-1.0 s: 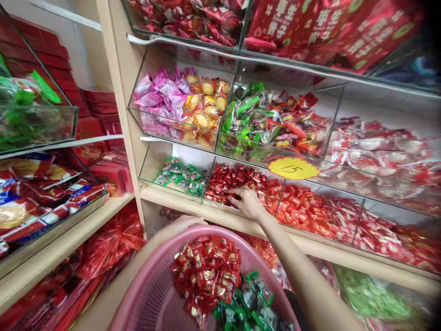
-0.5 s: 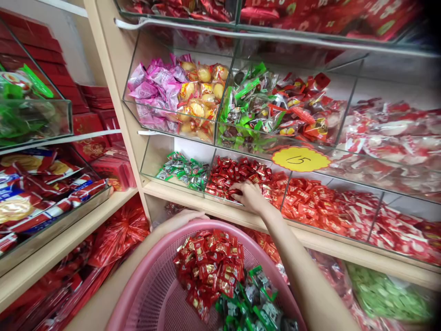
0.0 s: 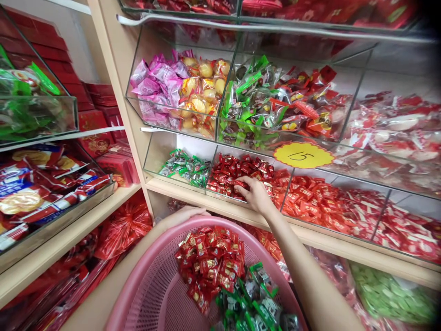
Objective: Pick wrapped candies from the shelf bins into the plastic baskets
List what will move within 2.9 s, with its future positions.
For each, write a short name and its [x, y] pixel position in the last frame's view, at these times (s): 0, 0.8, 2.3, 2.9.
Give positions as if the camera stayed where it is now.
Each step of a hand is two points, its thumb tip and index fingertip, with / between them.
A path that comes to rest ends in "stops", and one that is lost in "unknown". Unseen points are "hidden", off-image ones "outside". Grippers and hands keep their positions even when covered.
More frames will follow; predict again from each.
pink plastic basket: [207, 287] [202, 300] [205, 308] [206, 306]
right hand: [236, 186]/[234, 183] [190, 284]/[186, 282] [189, 304]/[188, 294] [200, 300]/[196, 299]

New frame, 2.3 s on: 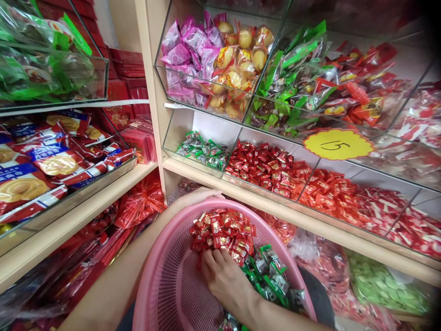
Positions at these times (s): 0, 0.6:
right hand: [206, 270]/[204, 262] [214, 268]/[210, 267]

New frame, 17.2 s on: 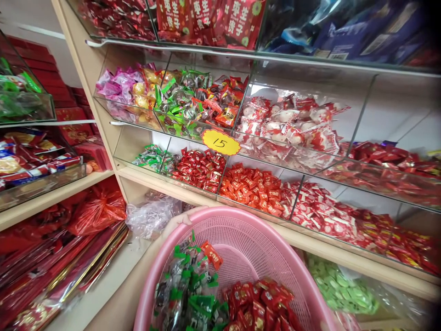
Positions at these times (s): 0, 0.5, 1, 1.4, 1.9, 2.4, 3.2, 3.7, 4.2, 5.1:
pink plastic basket: [233, 285] [233, 283] [229, 284] [230, 282] [229, 277] [229, 275] [231, 262] [229, 261] [229, 262] [229, 271]
orange wrapped candy: [212, 255] [212, 255] [212, 255] [212, 255] [216, 242] stops
left hand: [193, 209]/[203, 204] [203, 213]/[213, 211] [204, 216]/[218, 213] [203, 214]/[216, 209] [201, 203]/[210, 204] [201, 204]/[210, 205] [201, 216]/[217, 204] [201, 204]/[210, 206] [199, 216]/[216, 205] [200, 218]/[217, 207]

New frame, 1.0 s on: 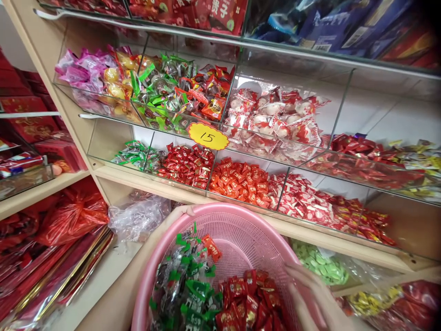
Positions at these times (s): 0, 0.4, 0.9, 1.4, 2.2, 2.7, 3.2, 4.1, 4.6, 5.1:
pink plastic basket: [222, 280] [222, 278] [221, 273] [221, 272] [222, 259] [221, 258] [220, 259] [221, 268] [220, 271] [219, 261]
orange wrapped candy: [212, 248] [212, 248] [207, 241] stops
orange wrapped candy: hidden hidden hidden hidden hidden hidden hidden [227, 178] [222, 238] [215, 239]
left hand: [193, 215]/[208, 210] [193, 213]/[206, 207] [190, 202]/[200, 202] [190, 203]/[199, 204] [190, 216]/[207, 202] [190, 203]/[200, 204] [188, 216]/[206, 203] stops

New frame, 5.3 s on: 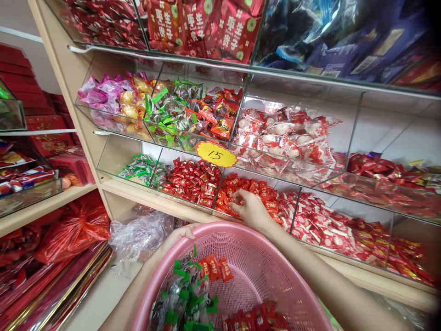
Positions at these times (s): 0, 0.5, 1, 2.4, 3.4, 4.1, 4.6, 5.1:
pink plastic basket: [227, 290] [225, 289] [226, 305] [230, 303] [226, 300] [226, 303] [226, 308] [225, 299]
orange wrapped candy: hidden [228, 198] [236, 261] [231, 267] stops
orange wrapped candy: hidden hidden hidden hidden hidden [232, 196] [232, 252] [236, 252]
right hand: [231, 203]/[232, 202] [230, 198]/[230, 198] [240, 262]/[240, 265] [240, 214]/[242, 219] [241, 213]/[239, 216] [240, 199]/[232, 197] [237, 254]/[233, 247] [233, 254]/[231, 252]

